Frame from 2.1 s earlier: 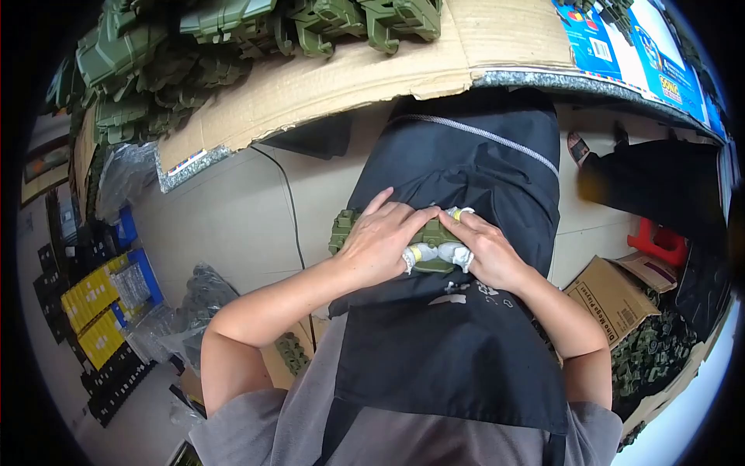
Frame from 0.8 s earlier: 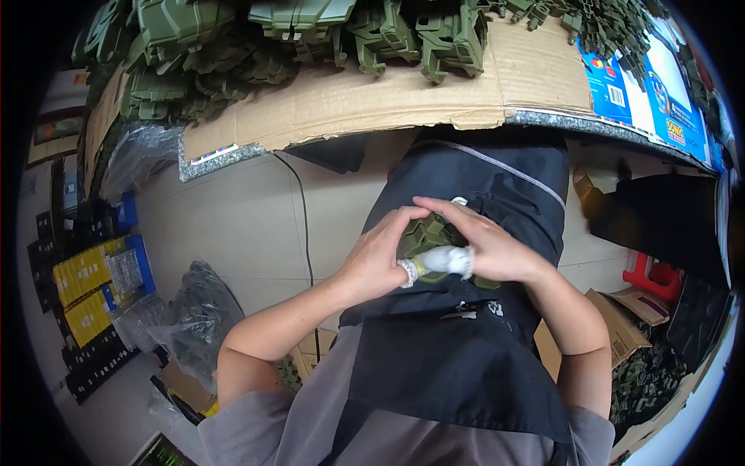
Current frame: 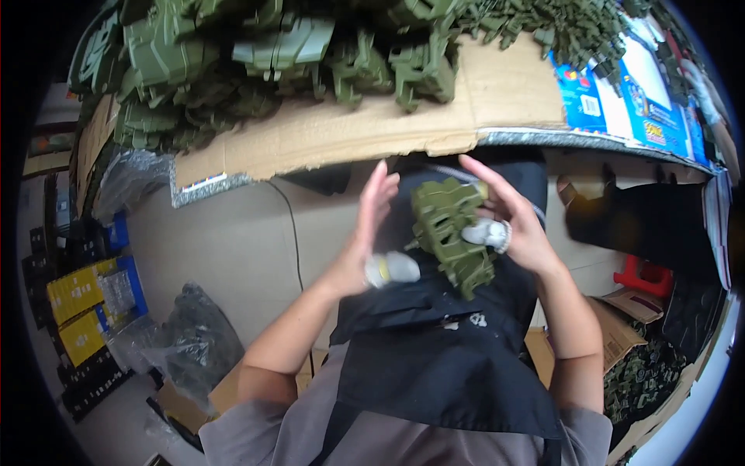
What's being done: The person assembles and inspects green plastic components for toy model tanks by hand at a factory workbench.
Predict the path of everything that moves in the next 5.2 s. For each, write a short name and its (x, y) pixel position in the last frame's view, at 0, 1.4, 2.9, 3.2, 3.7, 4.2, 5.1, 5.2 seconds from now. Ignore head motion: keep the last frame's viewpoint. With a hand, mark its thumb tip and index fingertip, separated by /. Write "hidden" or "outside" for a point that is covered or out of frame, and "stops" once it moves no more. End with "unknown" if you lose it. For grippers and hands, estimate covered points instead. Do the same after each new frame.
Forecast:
assembled green toy vehicle body: (452, 233) (663, 69) (658, 62) stops
green plastic toy chassis: hidden hidden (405, 233) (392, 217) (405, 251) (414, 272) (413, 251) (413, 253)
green plastic toy body shell: hidden hidden (511, 212) (504, 57) (549, 68) stops
small green plastic clip: hidden hidden hidden hidden (582, 162) (454, 245) (443, 206) (443, 211)
left hand: (421, 271)/(379, 166) (469, 250)/(481, 202) (408, 273)/(399, 201) (346, 227)/(401, 186) (402, 240)/(413, 216) (428, 268)/(442, 243) (403, 226)/(413, 210) (404, 230)/(414, 215)
right hand: (465, 235)/(462, 161) (656, 95)/(677, 83) (495, 266)/(517, 173) (520, 117)/(523, 56) (577, 177)/(581, 156) (477, 265)/(463, 253) (629, 85)/(631, 70) (618, 78)/(619, 66)

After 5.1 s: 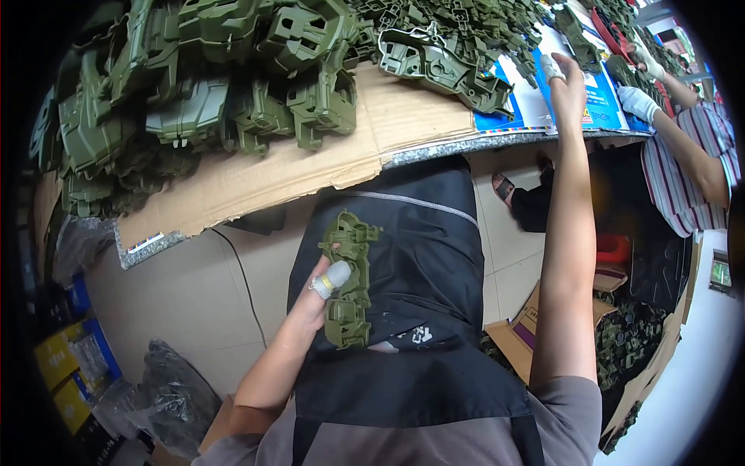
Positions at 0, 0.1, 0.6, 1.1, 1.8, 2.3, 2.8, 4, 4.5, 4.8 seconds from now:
green plastic toy chassis: (348, 281) (348, 282) (361, 285) (362, 290) (325, 265) (332, 258) (335, 273) (352, 307) stops
green plastic toy body shell: (445, 72) (445, 72) (445, 72) (445, 72) (445, 72) (390, 235) (343, 260) (361, 301) stops
small green plastic clip: (369, 232) (370, 237) (380, 240) (382, 246) (338, 205) hidden hidden hidden hidden hidden
small green plastic clip: hidden hidden (384, 302) (373, 321) (358, 298) hidden hidden hidden hidden hidden
left hand: (333, 259)/(342, 241) (334, 263)/(344, 246) (342, 265)/(366, 262) (352, 268)/(361, 254) (312, 257)/(311, 227) (328, 275)/(321, 234) (345, 289)/(308, 247) (351, 310)/(370, 268) (341, 311)/(371, 267) (342, 310)/(374, 273)
right hand: (547, 72)/(548, 57) (536, 68)/(537, 55) (426, 307)/(399, 296) (398, 325)/(387, 322) (480, 124)/(470, 67) (448, 240)/(431, 199) (374, 311)/(380, 248) (406, 305)/(385, 276) (404, 310)/(385, 276) (398, 309)/(381, 278)

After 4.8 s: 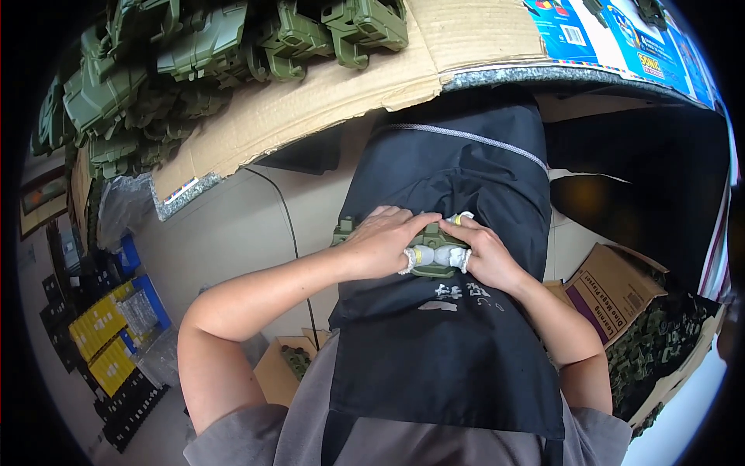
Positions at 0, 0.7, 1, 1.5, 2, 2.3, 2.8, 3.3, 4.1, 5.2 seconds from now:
green plastic toy chassis: (413, 249) (412, 248) (401, 231) (422, 234) (430, 193) (422, 229) (445, 187) (667, 41) hidden hidden
green plastic toy body shell: (424, 242) (419, 240) (396, 245) (415, 244) (433, 184) (429, 220) (450, 168) (669, 37) hidden hidden
left hand: (396, 251)/(434, 211) (410, 254)/(421, 207) (367, 260)/(357, 194) (381, 249)/(386, 195) (424, 216)/(404, 142) (408, 243)/(417, 186) (378, 227)/(309, 108) (486, 170)/(474, 67) (442, 180)/(452, 136) (368, 230)/(390, 170)
right hand: (456, 254)/(441, 217) (451, 252)/(436, 218) (447, 237)/(437, 188) (417, 231)/(377, 180) (454, 204)/(453, 109) (455, 232)/(416, 158) (517, 227)/(533, 155) (664, 82)/(684, 74) unknown

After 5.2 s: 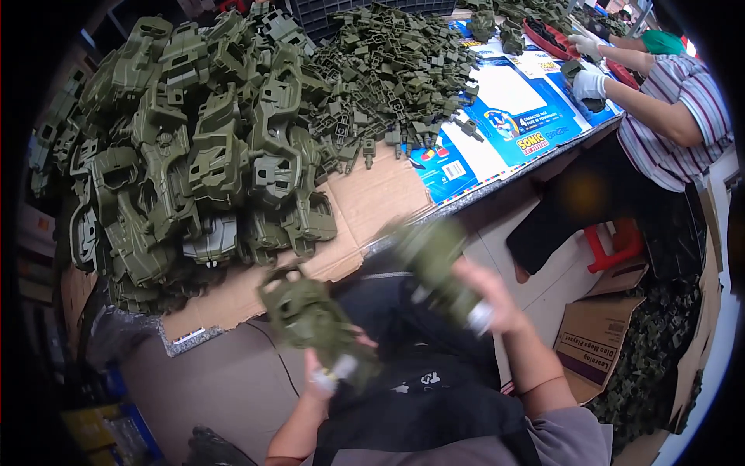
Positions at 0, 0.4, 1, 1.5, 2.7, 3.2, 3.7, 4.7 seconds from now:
green plastic toy chassis: (319, 326) (330, 338) (362, 354) (371, 368) (369, 348) (377, 362) (369, 355) (322, 342)
green plastic toy body shell: (440, 268) (384, 193) (384, 193) (384, 193) (384, 193) (384, 193) (384, 193) (320, 331)
small green plastic clip: hidden hidden (418, 293) (401, 337) hidden (382, 321) (376, 315) hidden
left hand: (337, 360)/(347, 318) (312, 342)/(343, 316) (359, 343)/(367, 320) (384, 361)/(393, 339) (350, 336)/(377, 339) (361, 345)/(369, 332) (353, 341)/(363, 329) (341, 341)/(313, 318)
right hand: (445, 324)/(435, 257) (432, 164)/(434, 125) (451, 289)/(435, 279) (427, 348)/(404, 338) (456, 200)/(452, 182) (416, 381)/(403, 382) (408, 371)/(388, 369) (383, 371)/(367, 330)

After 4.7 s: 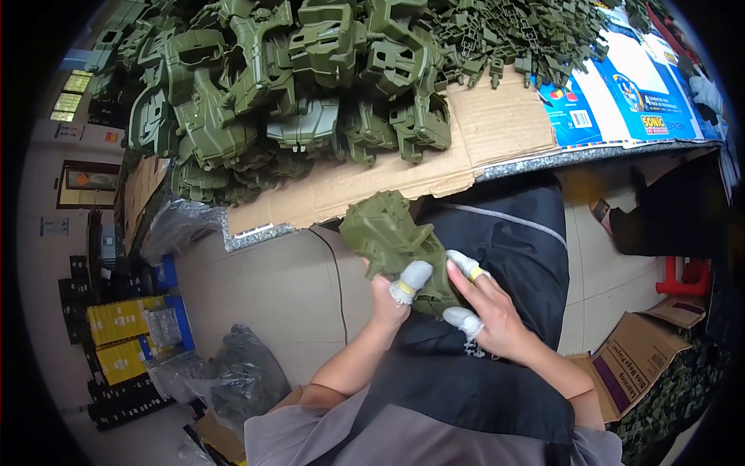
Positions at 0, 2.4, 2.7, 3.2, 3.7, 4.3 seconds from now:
green plastic toy chassis: (398, 263) (483, 266) (483, 300) (507, 287) (656, 58) (656, 58)
green plastic toy body shell: (402, 250) (474, 270) (486, 293) (510, 275) (655, 51) (655, 51)
left hand: (419, 268)/(394, 236) (447, 300)/(415, 217) (481, 316)/(492, 249) (470, 322)/(461, 228) (485, 273)/(487, 218) (457, 268)/(457, 225)
right hand: (453, 313)/(452, 262) (484, 269)/(486, 206) (510, 299)/(495, 236) (553, 317)/(567, 254) (655, 97)/(674, 78) outside

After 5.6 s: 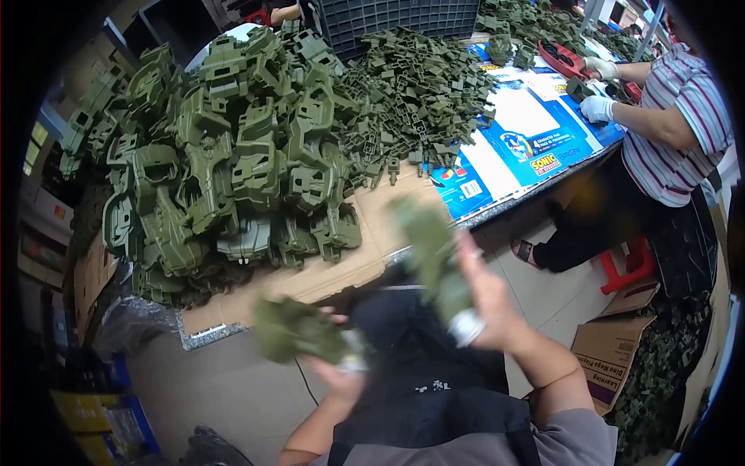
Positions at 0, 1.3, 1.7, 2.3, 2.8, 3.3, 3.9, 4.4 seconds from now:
green plastic toy chassis: (305, 332) (387, 369) (389, 368) (375, 349) (397, 358) (401, 366) (401, 365) (360, 351)
green plastic toy body shell: (433, 259) (414, 206) stops
small green plastic clip: hidden (411, 338) (409, 336) (387, 309) (411, 319) (416, 328) (414, 327) (360, 304)
small green plastic clip: hidden hidden hidden hidden (421, 362) (412, 386) (410, 385) (395, 371)
left hand: (353, 341)/(314, 309) (397, 361)/(401, 337) (402, 376)/(401, 342) (362, 331)/(369, 318) (381, 336)/(399, 333) (395, 343)/(401, 336) (393, 345)/(399, 336) (347, 344)/(356, 324)
right hand: (449, 311)/(457, 235) (437, 347)/(417, 339) (434, 346)/(413, 340) (490, 130)/(472, 99) (448, 373)/(433, 366) (441, 387)/(420, 387) (438, 388)/(417, 387) (456, 257)/(423, 221)

